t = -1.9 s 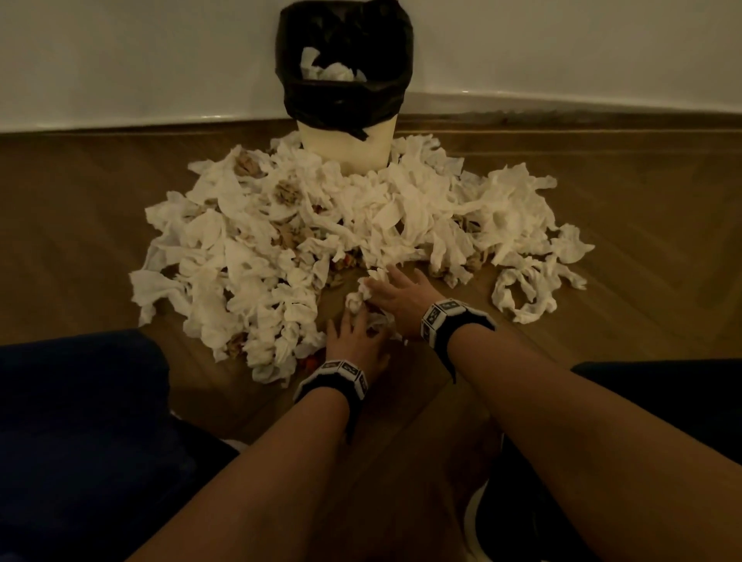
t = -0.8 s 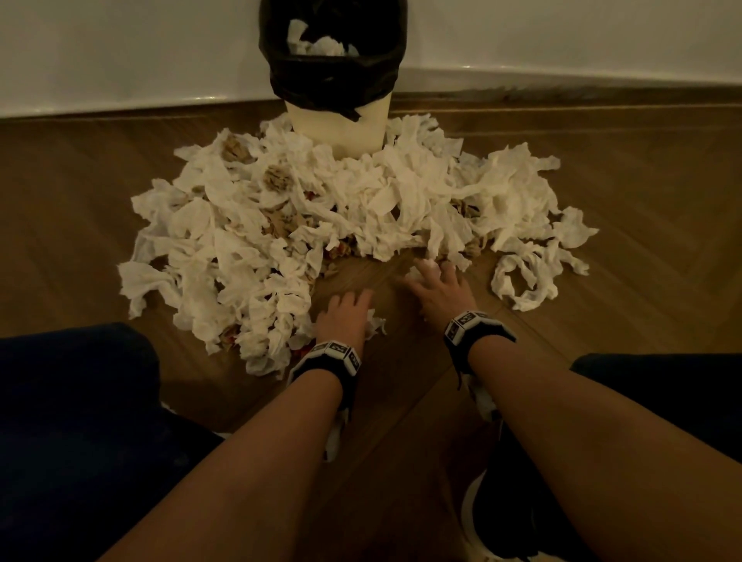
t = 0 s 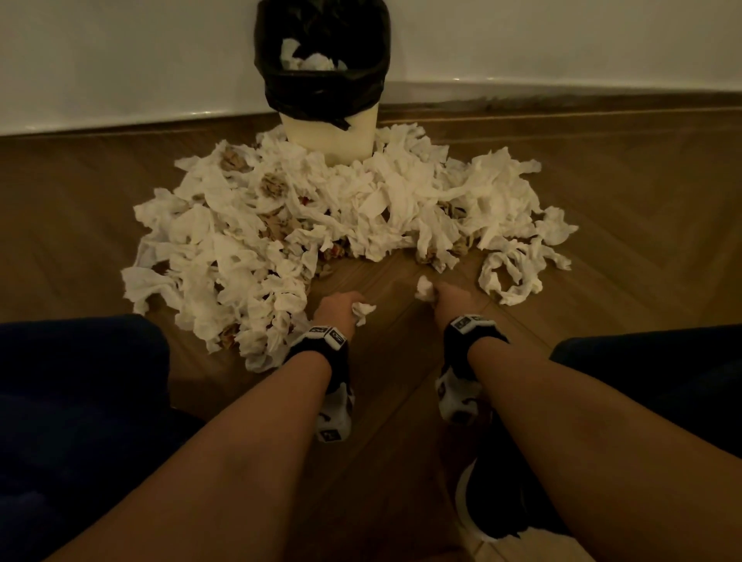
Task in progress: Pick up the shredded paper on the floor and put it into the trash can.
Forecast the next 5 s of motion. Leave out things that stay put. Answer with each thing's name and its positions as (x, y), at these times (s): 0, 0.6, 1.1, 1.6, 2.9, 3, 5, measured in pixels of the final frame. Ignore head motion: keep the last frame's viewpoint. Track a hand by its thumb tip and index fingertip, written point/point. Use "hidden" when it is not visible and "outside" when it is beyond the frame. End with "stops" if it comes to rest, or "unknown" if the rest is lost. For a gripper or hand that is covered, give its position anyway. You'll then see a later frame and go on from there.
small white paper scrap: (363, 312) (328, 217) (284, 99) (289, 25) hidden hidden hidden
small white paper wad: (424, 289) (435, 235) (409, 103) (377, 35) hidden hidden hidden
left hand: (351, 309)/(363, 301) (338, 221)/(332, 225) (293, 103)/(282, 82) (284, 24)/(284, 27) (375, 212)/(376, 210) (383, 219)/(384, 212) (361, 202)/(357, 219)
right hand: (437, 296)/(434, 292) (432, 222)/(429, 215) (405, 103)/(403, 96) (366, 29)/(376, 31) (445, 186)/(445, 189) (450, 202)/(453, 203) (470, 236)/(446, 249)

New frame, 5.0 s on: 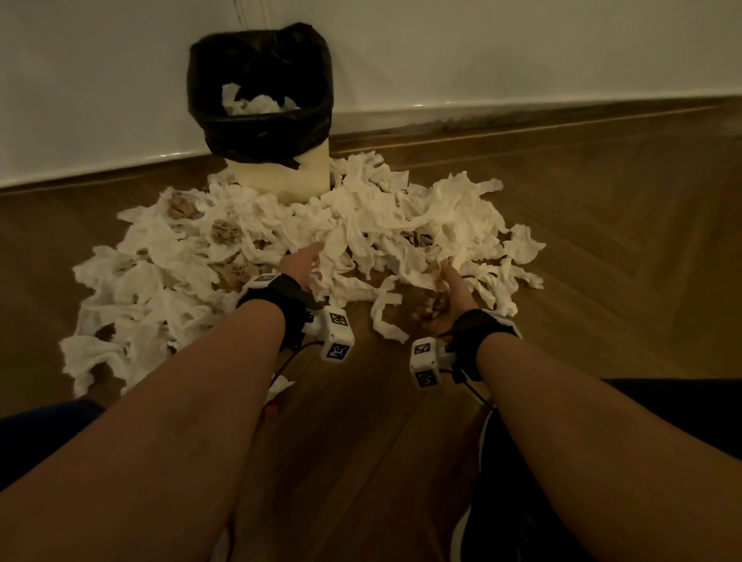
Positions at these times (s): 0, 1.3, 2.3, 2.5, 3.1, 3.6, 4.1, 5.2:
crumpled white paper piece: (328, 257) (277, 209) (217, 59) (226, 64) (245, 81) stops
brown and white paper scrap: (434, 305) (387, 222) (294, 61) (308, 63) (301, 82) (295, 95) stops
curved white paper strip: (384, 309) (384, 309) (384, 309) (384, 309) (384, 309) (384, 309) (381, 308) (399, 323)
left hand: (320, 241)/(320, 256) (261, 212)/(262, 196) (198, 57)/(190, 50) (209, 61)/(203, 49) (226, 103)/(229, 83) (263, 178)/(275, 183) (344, 291)/(356, 289) (330, 279)/(332, 278)
right hand: (436, 266)/(413, 282) (372, 215)/(354, 202) (290, 63)/(296, 74) (312, 61)/(312, 57) (289, 104)/(274, 72) (370, 152)/(354, 150) (389, 301)/(386, 305) (398, 310)/(403, 309)

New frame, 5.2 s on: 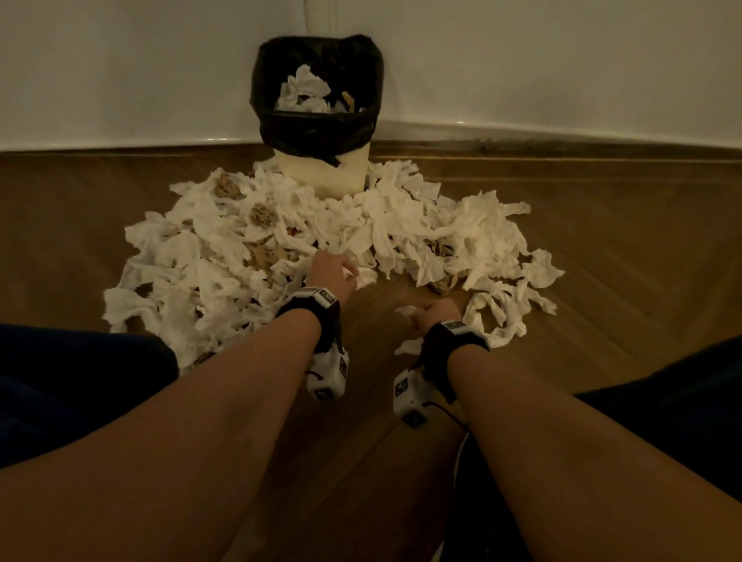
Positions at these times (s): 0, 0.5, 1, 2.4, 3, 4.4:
curved white paper strip: (409, 327) (419, 249) (387, 150) hidden (347, 104) (347, 104)
white paper shred: (362, 276) (344, 265) (295, 126) hidden hidden hidden
left hand: (351, 274)/(353, 273) (322, 240)/(340, 233) (284, 133)/(298, 112) (297, 99)/(292, 63) (346, 213)/(360, 222) (327, 268)/(341, 262)
right hand: (410, 313)/(415, 313) (412, 243)/(409, 243) (388, 118)/(380, 108) (348, 127)/(335, 71) (393, 179)/(391, 181) (410, 264)/(406, 259)

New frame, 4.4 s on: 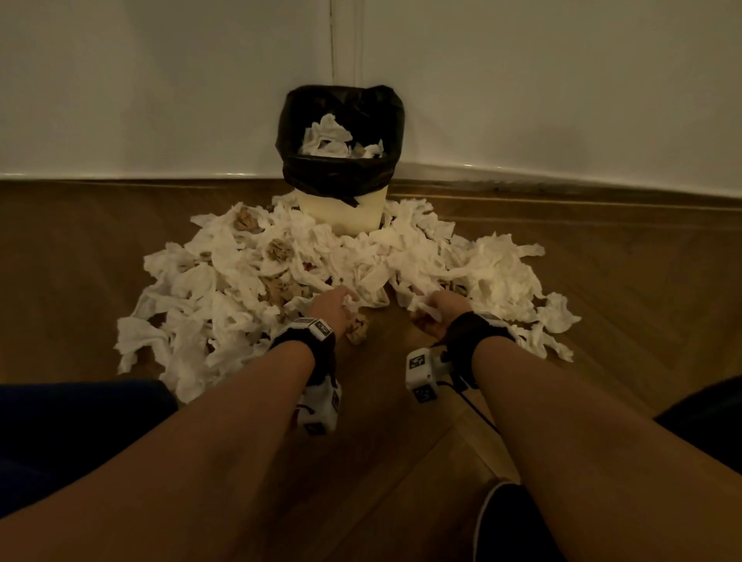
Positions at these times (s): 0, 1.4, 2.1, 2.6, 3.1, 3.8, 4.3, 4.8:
small white paper shred: (349, 305) (330, 130) (324, 123) (325, 126) hidden hidden hidden hidden
twisted white paper scrap: (423, 307) (444, 168) (370, 129) (363, 148) stops
red and brown crumpled wrapper: hidden (323, 328) (323, 328) (323, 328) (323, 328) hidden hidden (337, 308)
left hand: (340, 305)/(353, 299) (306, 143)/(312, 123) (311, 112)/(315, 108) (330, 165)/(342, 131) (327, 199)/(333, 169) (339, 330)/(340, 312) (328, 344)/(326, 333) (339, 319)/(334, 306)
right hand: (423, 305)/(419, 300) (449, 167)/(427, 144) (384, 131)/(377, 127) (376, 170)/(366, 133) (432, 190)/(430, 177) (350, 326)/(352, 314) (350, 348)/(347, 335) (371, 317)/(366, 315)

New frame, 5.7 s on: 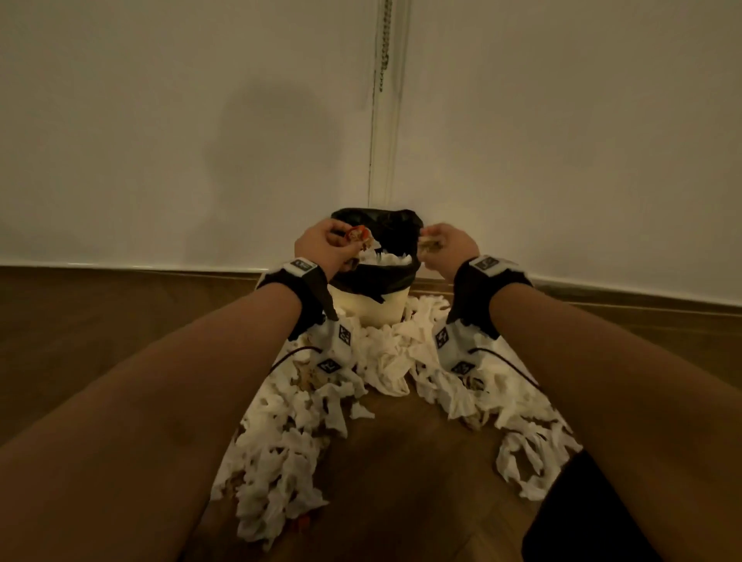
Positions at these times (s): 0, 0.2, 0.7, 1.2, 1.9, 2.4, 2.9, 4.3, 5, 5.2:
red and brown crumpled wrapper: (359, 235) (360, 213) (363, 258) stops
crumpled brown paper ball: (427, 243) (422, 215) (379, 252) stops
folded white paper shred: hidden hidden hidden hidden (367, 372) (357, 383) (359, 384) (328, 364) (334, 361) (340, 342)
large crumpled white tissue: hidden hidden (389, 368) (389, 368) (389, 368) (383, 375) (387, 375) (407, 377) (424, 333) (421, 325)
left hand: (360, 240)/(351, 231) (363, 217)/(354, 209) (364, 230)/(352, 218) (339, 294)/(353, 297) (359, 400)/(368, 382) (363, 413)/(365, 401) (358, 388)/(357, 378) (322, 362)/(335, 364) (341, 346)/(347, 358) (332, 333)/(344, 328)
right hand: (420, 250)/(419, 235) (408, 224)/(413, 206) (407, 248)/(412, 226) (423, 301)/(417, 307) (394, 392)/(383, 387) (382, 407)/(383, 384) (386, 383)/(394, 388) (417, 371)/(419, 378) (419, 304)/(415, 324) (419, 309)/(411, 304)

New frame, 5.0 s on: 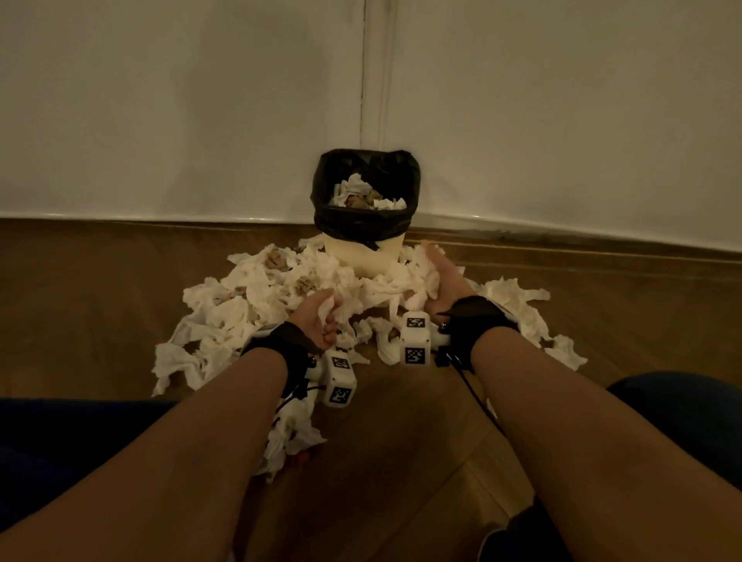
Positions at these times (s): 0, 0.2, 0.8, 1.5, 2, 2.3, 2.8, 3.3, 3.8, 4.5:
folded white paper shred: (328, 308) (333, 290) (330, 179) (354, 193) hidden hidden hidden hidden hidden hidden
large crumpled white tissue: (420, 278) (417, 270) (431, 171) (395, 177) (376, 203) (372, 202) (388, 202) stops
long white paper shred: hidden hidden (330, 357) (330, 357) (330, 357) (330, 357) (335, 359) (340, 360) (344, 362) (325, 343)
rounded white paper shred: (387, 344) (387, 344) (387, 344) (387, 344) (387, 344) (387, 344) (387, 344) (374, 330) (360, 348) (374, 339)
left hand: (334, 293)/(341, 305) (325, 280)/(337, 275) (304, 126)/(333, 167) (341, 176)/(351, 179) (359, 209)/(355, 205) (359, 216)/(359, 201) (356, 314)/(362, 310) (334, 375)/(356, 341) (348, 374)/(331, 369) (314, 334)/(320, 320)
right hand: (414, 249)/(410, 270) (414, 254)/(406, 250) (427, 119)/(414, 144) (389, 175)/(403, 173) (370, 210)/(372, 220) (372, 204)/(380, 202) (400, 300)/(393, 297) (381, 347)/(377, 334) (368, 341)/(364, 332) (348, 384)/(344, 354)

